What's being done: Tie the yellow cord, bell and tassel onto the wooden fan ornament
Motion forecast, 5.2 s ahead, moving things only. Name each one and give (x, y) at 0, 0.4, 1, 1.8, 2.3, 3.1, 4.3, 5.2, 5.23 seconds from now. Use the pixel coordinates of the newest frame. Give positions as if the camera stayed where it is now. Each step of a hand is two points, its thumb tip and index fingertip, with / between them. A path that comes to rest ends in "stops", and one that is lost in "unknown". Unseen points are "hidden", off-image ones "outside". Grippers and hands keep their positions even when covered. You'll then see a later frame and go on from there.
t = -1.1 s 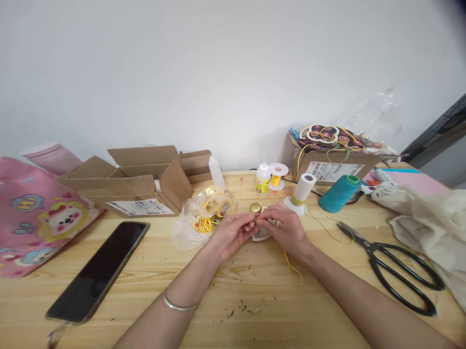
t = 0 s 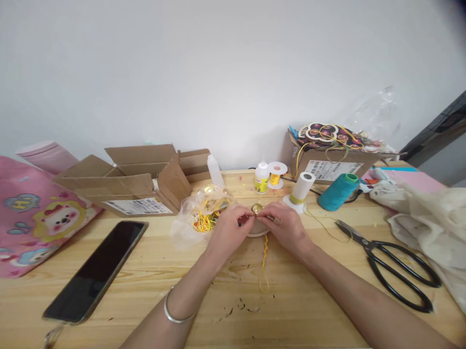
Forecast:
wooden fan ornament with yellow cord: (258, 228) (258, 225) (257, 234) (260, 239) stops
small brass bell: (256, 208) (255, 205) hidden hidden hidden (258, 219) stops
right hand: (259, 216)/(257, 218) (259, 214)/(259, 216) (257, 216)/(255, 218) (258, 214)/(258, 211) (258, 214)/(260, 212) (258, 212)/(263, 206) (256, 213)/(260, 208) (259, 216)/(260, 214) (258, 216)/(260, 214)

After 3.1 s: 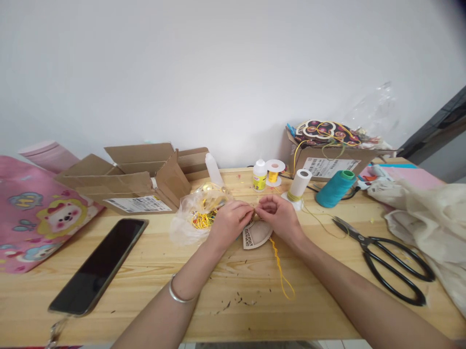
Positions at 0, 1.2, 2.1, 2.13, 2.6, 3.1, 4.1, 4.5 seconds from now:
right hand: (255, 209)/(260, 203) (253, 210)/(258, 205) (256, 213)/(257, 211) stops

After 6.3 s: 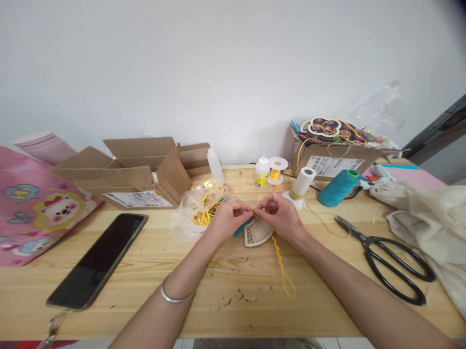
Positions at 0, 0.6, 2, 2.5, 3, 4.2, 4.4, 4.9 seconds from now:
left hand: (252, 212)/(253, 214) (251, 214)/(253, 217) (251, 212)/(251, 211) (248, 213)/(251, 212) (250, 213)/(253, 213) (258, 220)/(262, 213) (257, 220)/(261, 213) (251, 208)/(254, 211)
right hand: (256, 209)/(264, 209) (261, 208)/(252, 203) (255, 214)/(254, 205) (260, 215)/(254, 211) (259, 214)/(257, 214) (255, 211)/(256, 210) (260, 204)/(260, 206) (253, 218)/(252, 212)

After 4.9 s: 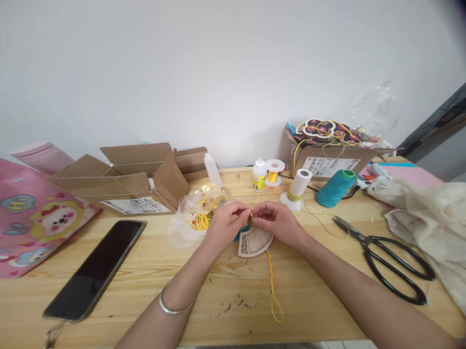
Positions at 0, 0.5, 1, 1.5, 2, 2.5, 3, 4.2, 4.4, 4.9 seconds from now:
small brass bell: (257, 213) (257, 211) (256, 215) (256, 219) (257, 220) (256, 225) (254, 225) (262, 220) (262, 219) (264, 216)
teal tassel: (241, 233) hidden hidden hidden hidden hidden hidden (257, 228) (258, 226) (256, 222)
left hand: (249, 211)/(252, 214) (261, 221)/(258, 208) (254, 217)/(257, 215) (253, 218)/(256, 220) (255, 218)/(255, 218) (256, 218)/(256, 216) (254, 218)/(255, 219) (255, 225)/(259, 212) (256, 224)/(257, 208) (248, 221)/(248, 208)
right hand: (251, 222)/(251, 215) (254, 213)/(250, 212) (255, 212)/(252, 210) (255, 212)/(252, 210) (257, 209)/(254, 210) (256, 211)/(252, 210) (255, 211)/(252, 211) (264, 229)/(255, 218) (263, 223)/(255, 212) (262, 221)/(248, 213)

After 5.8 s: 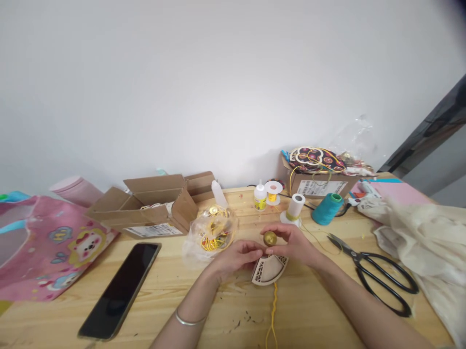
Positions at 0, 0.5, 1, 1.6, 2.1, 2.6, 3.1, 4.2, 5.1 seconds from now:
wooden fan ornament with yellow cord: (269, 269) (274, 283) (275, 264) (270, 266) stops
teal tassel: hidden hidden (247, 234) (244, 237) (252, 257) (245, 237) (239, 246) (234, 243) (237, 251)
left hand: (264, 252)/(269, 255) (277, 265)/(276, 258) (247, 229)/(246, 219) (241, 224)/(248, 219) (257, 249)/(266, 260) (246, 228)/(253, 226) (216, 258)/(222, 249) (239, 235)/(244, 252) (240, 236)/(251, 244)
right hand: (265, 254)/(261, 234) (265, 261)/(256, 243) (262, 244)/(259, 236) (260, 248)/(256, 232) (253, 235)/(259, 251) (247, 219)/(244, 223) (236, 223)/(233, 227) (235, 222)/(230, 220) (233, 227)/(229, 225)

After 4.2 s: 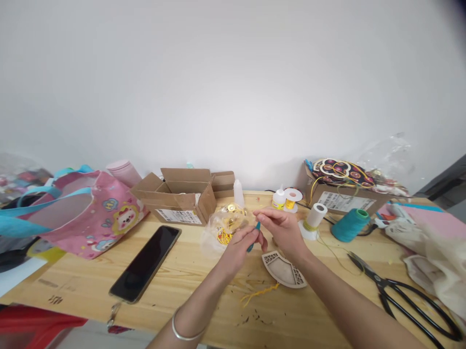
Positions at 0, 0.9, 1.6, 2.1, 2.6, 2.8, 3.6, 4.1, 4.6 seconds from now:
teal tassel: (255, 236) (258, 243) (265, 228) (256, 230) (263, 233) (266, 226) (258, 246) (261, 235) (259, 238)
left hand: (260, 229)/(263, 246) (262, 230)/(271, 239) (226, 249)/(221, 277) (258, 230)/(266, 236) (263, 250)/(269, 264) (235, 257)/(231, 279) (263, 231)/(273, 243) (267, 256)/(268, 265) (260, 229)/(262, 233)
right hand: (258, 216)/(253, 214) (256, 220)/(251, 218) (268, 209)/(265, 204) (255, 222)/(251, 218) (264, 213)/(266, 207) (271, 206)/(273, 200) (254, 223)/(253, 220) (263, 215)/(265, 208) (257, 220)/(259, 213)

